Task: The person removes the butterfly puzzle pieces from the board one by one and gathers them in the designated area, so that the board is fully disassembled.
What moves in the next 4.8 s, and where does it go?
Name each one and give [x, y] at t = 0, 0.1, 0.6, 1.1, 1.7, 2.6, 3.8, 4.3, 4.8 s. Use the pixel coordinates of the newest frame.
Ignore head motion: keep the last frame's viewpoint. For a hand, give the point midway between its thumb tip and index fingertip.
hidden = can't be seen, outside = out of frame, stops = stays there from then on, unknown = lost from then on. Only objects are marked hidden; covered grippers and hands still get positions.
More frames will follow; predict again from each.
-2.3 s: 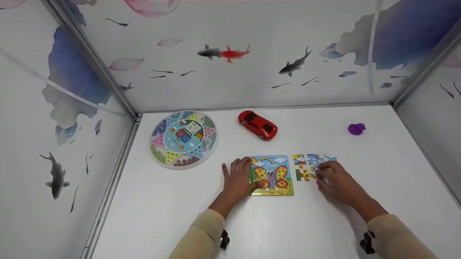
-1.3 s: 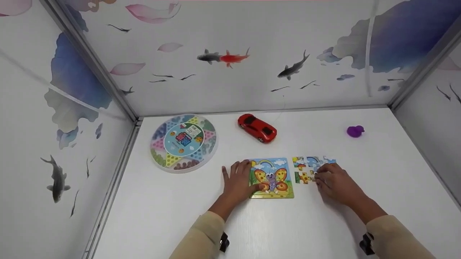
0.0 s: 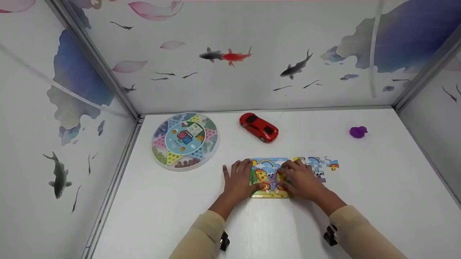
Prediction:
yellow wing edge puzzle piece: [281, 176] [281, 176] [282, 176] [281, 176] [282, 175] [322, 174] [334, 177] stops
right hand: [280, 178] [280, 178] [281, 179] [281, 179] [281, 177] [322, 175] [335, 180] [311, 173] [275, 179]

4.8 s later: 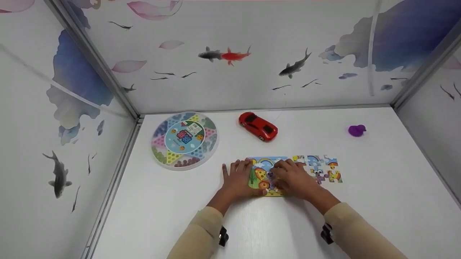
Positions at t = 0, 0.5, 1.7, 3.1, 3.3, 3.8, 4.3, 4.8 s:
green corner puzzle piece with orange wing: [257, 186] [257, 186] [253, 186] [253, 186] [254, 186] [276, 186] [298, 192] [303, 195]
right hand: [275, 178] [259, 185] [256, 183] [255, 190] [257, 189] [278, 187] [299, 195] [304, 198]

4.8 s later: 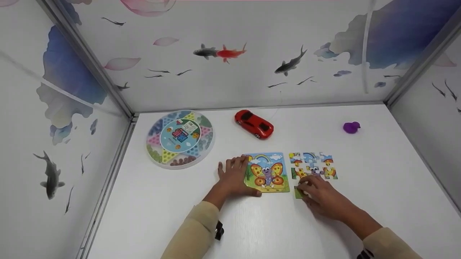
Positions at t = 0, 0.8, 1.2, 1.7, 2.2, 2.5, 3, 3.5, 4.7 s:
butterfly lower body puzzle piece: [269, 186] [269, 186] [269, 186] [269, 186] [268, 184] [269, 184] [268, 182] [276, 181] [315, 189]
right hand: [301, 195] [286, 186] [270, 182] [268, 183] [268, 182] [268, 181] [267, 184] [281, 183] [319, 193]

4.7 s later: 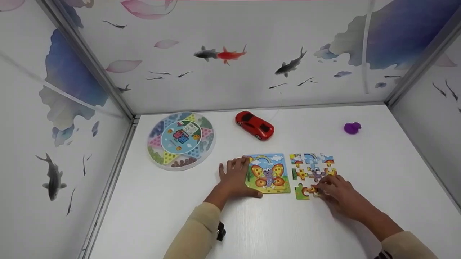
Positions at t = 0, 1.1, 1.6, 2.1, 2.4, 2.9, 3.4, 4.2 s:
right hand: [320, 194] [293, 183] [275, 183] [276, 183] [275, 183] [275, 184] [280, 182] [283, 188]

